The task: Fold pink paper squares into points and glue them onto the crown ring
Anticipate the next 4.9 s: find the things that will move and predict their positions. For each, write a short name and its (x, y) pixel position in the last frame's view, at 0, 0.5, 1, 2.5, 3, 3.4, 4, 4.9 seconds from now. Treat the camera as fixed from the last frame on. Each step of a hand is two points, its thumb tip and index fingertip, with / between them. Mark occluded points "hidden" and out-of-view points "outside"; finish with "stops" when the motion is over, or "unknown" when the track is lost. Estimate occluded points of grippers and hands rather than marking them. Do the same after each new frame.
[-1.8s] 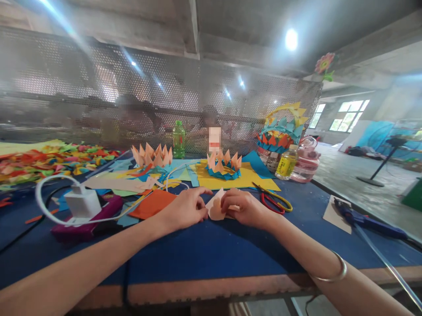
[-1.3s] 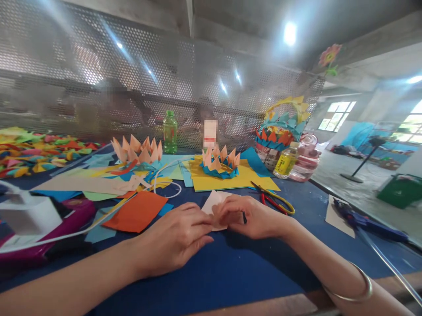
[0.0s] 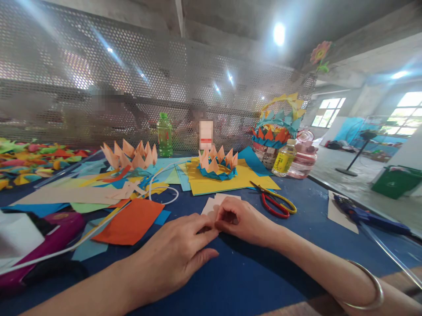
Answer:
pink paper square: (211, 213) (212, 214) (211, 218) (212, 223) (212, 222) (209, 220) stops
left hand: (228, 251)/(236, 237) (227, 250)/(234, 237) (204, 221)/(227, 220) (226, 230)/(225, 237) (225, 230)/(225, 239) (204, 251)/(231, 242) (203, 259)/(237, 246) (210, 259)/(241, 258)
right hand: (234, 223)/(237, 225) (239, 220)/(231, 215) (251, 223)/(235, 224) (232, 240)/(237, 235) (232, 239)/(233, 227) (234, 236)/(237, 234) (238, 227)/(237, 232) (237, 227)/(237, 231)

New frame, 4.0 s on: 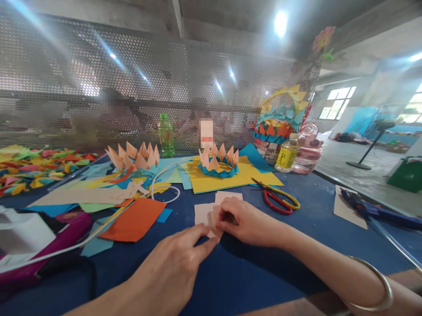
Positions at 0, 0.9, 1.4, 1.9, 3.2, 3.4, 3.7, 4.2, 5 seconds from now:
pink paper square: (208, 219) (208, 220) (208, 218) (208, 219) (211, 219) (211, 219) (210, 220) (217, 217) (207, 220)
left hand: (203, 255)/(237, 243) (210, 255)/(241, 254) (218, 253)/(242, 238) (219, 255)/(237, 246) (214, 257)/(236, 252) (212, 257)/(234, 253) (217, 261)/(235, 255) (227, 255)/(237, 252) (216, 234)/(219, 227)
right hand: (238, 224)/(237, 229) (238, 224)/(237, 228) (238, 224)/(237, 228) (237, 225)/(236, 227) (237, 219)/(238, 213) (241, 213)/(234, 208) (231, 204)/(226, 197) (252, 202)/(236, 203) (227, 234)/(230, 230)

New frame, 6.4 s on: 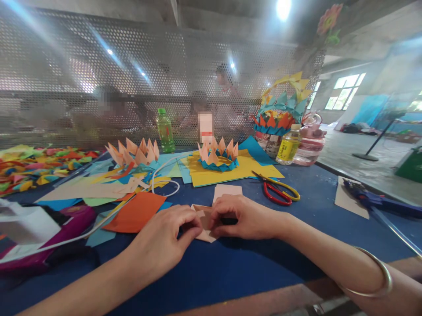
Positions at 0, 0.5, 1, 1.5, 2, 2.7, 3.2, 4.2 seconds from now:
left hand: (212, 226)/(212, 237) (211, 227)/(213, 236) (211, 227)/(212, 236) (211, 227)/(211, 233) (190, 260)/(216, 246) (201, 264)/(230, 244) (201, 267)/(226, 249) (201, 264)/(228, 240)
right hand: (229, 237)/(229, 233) (230, 238)/(226, 236) (233, 240)/(227, 246) (236, 234)/(221, 247) (240, 236)/(225, 253) (236, 233)/(228, 229) (218, 228)/(227, 227) (220, 228)/(227, 227)

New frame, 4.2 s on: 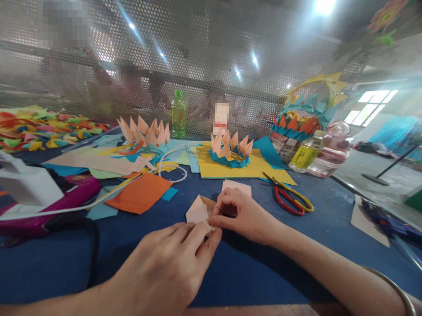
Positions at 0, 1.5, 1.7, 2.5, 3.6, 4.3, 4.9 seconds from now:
right hand: (224, 221)/(231, 222) (237, 209)/(238, 209) (228, 222)/(232, 221) (226, 231)/(231, 228) (230, 239)/(234, 228) (251, 237)/(230, 249) (257, 234)/(231, 249)

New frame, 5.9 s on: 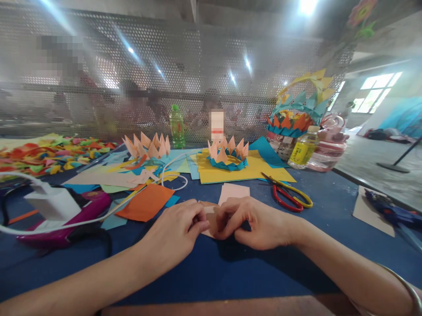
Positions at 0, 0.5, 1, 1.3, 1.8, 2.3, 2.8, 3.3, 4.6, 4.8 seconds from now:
left hand: (218, 220)/(215, 229) (217, 219)/(217, 230) (214, 219)/(216, 225) (211, 218)/(219, 224) (202, 236)/(212, 240) (213, 248)/(218, 250) (211, 241)/(215, 250) (196, 234)/(204, 241) (212, 203)/(223, 195) (208, 207)/(222, 203)
right hand: (254, 232)/(233, 248) (255, 231)/(222, 244) (252, 235)/(228, 254) (252, 234)/(229, 252) (251, 235)/(230, 251) (253, 235)/(233, 254) (254, 233)/(233, 256) (252, 234)/(236, 257) (234, 214)/(238, 217) (239, 212)/(236, 215)

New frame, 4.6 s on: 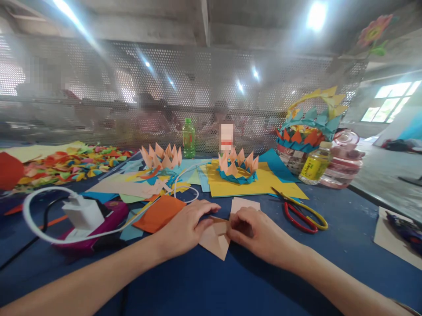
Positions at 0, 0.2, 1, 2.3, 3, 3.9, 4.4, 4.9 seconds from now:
pink paper square: (216, 237) (217, 234) (223, 224) (224, 229) (225, 228) stops
left hand: (225, 217)/(235, 210) (221, 221)/(235, 218) (239, 228)/(241, 224) (228, 241)/(226, 256) (228, 245)/(232, 253) unknown
right hand: (247, 230)/(250, 234) (251, 229)/(249, 231) (246, 230)/(242, 236) (248, 235)/(250, 240) (247, 232)/(251, 239) (258, 229)/(253, 224) (254, 220)/(254, 226) (258, 224)/(251, 214)

